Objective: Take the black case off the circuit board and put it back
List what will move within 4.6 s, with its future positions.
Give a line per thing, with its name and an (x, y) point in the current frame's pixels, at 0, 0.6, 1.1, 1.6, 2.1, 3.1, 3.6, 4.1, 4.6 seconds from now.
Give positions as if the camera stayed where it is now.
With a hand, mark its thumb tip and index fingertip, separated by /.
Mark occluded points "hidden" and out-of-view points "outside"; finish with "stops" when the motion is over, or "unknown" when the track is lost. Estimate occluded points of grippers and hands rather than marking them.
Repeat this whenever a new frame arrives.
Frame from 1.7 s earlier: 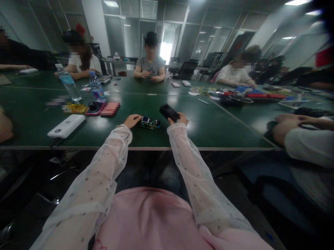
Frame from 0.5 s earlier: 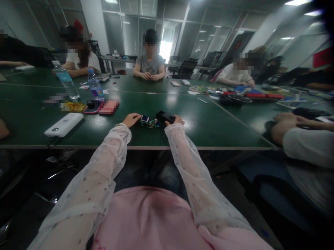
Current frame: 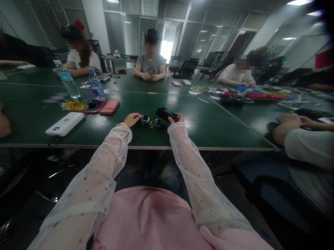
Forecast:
black plastic case: (167, 116) (156, 117) (149, 122) stops
left hand: (142, 116)/(143, 117) (142, 114)/(142, 117) (141, 109)/(143, 114) (144, 112)/(144, 118) stops
right hand: (170, 118)/(175, 113) (158, 121)/(163, 114) (154, 127)/(156, 118) stops

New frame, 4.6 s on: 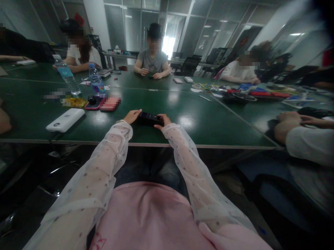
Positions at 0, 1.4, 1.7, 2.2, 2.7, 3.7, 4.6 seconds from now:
black plastic case: (151, 119) (167, 115) (167, 115) (166, 112) (150, 116) (150, 120) (149, 119)
right hand: (155, 127)/(158, 116) (167, 121)/(175, 114) (168, 121)/(176, 114) (168, 119)/(174, 112) (157, 122)/(159, 113) (156, 126)/(156, 115) (155, 121)/(159, 114)

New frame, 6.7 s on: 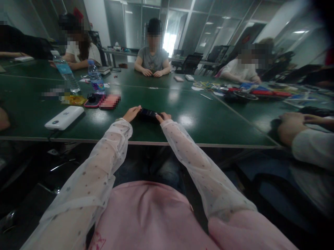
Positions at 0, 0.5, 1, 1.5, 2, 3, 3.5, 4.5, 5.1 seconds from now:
black plastic case: (150, 115) (152, 115) (148, 111) (153, 107) (157, 101) (163, 106) (159, 98) (152, 106) (154, 106)
left hand: (141, 105)/(143, 110) (141, 108)/(143, 110) (141, 95)/(147, 97) (147, 93)/(151, 100) (146, 94)/(153, 98) (148, 94)/(152, 100) (143, 93)/(148, 98) stops
right hand: (156, 115)/(159, 115) (154, 121)/(158, 113) (152, 115)/(154, 108) (155, 113)/(156, 105) (160, 107)/(163, 99) (164, 109)/(168, 104) (161, 104)/(166, 96) (158, 108)/(162, 96) (156, 113)/(157, 103)

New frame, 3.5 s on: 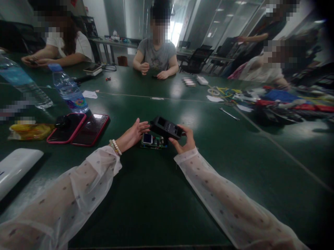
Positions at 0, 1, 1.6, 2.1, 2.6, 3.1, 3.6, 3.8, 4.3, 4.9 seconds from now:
black plastic case: (166, 128) (155, 142) (157, 141) (172, 130) (171, 131) (171, 132) (161, 137) (158, 139) (155, 141) (154, 141)
right hand: (170, 138)/(177, 126) (164, 145)/(171, 127) (160, 150)/(162, 135) (171, 137)/(179, 128) (173, 135)/(184, 124) (171, 137)/(179, 129) (163, 146)/(170, 133) (161, 149)/(169, 131) (162, 149)/(175, 126) (158, 148)/(162, 134)

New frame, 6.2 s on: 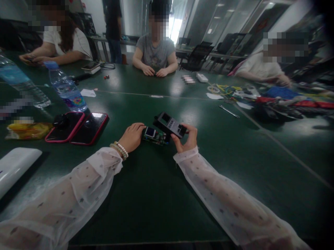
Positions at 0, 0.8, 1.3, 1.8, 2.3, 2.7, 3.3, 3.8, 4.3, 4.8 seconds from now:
black plastic case: (171, 126) (175, 129) (174, 129) (162, 133) (157, 136) (160, 137) (173, 122) (177, 126) (179, 128) (179, 124)
right hand: (172, 135)/(182, 125) (175, 133)/(185, 123) (176, 132)/(181, 125) (167, 141)/(170, 129) (166, 139)/(171, 126) (161, 143)/(166, 130) (175, 132)/(183, 122) (177, 129)/(185, 123) (179, 128)/(191, 119) (176, 130)/(185, 122)

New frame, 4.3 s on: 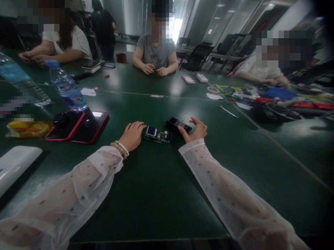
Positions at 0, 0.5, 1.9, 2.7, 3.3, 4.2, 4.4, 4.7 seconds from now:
black plastic case: (179, 127) (179, 123) (158, 135) (170, 123) (179, 126) (178, 126) (178, 126) (169, 124)
left hand: (140, 133)/(147, 127) (140, 132)/(146, 126) (140, 133)/(146, 127) (143, 131)/(144, 124) (143, 131)/(144, 124) (146, 141)/(149, 124) stops
right hand: (179, 128)/(191, 118) (176, 130)/(185, 121) (162, 141)/(167, 123) (172, 133)/(178, 120) (180, 129)/(187, 120) (178, 130)/(185, 121) (179, 130)/(185, 122) (171, 132)/(177, 121)

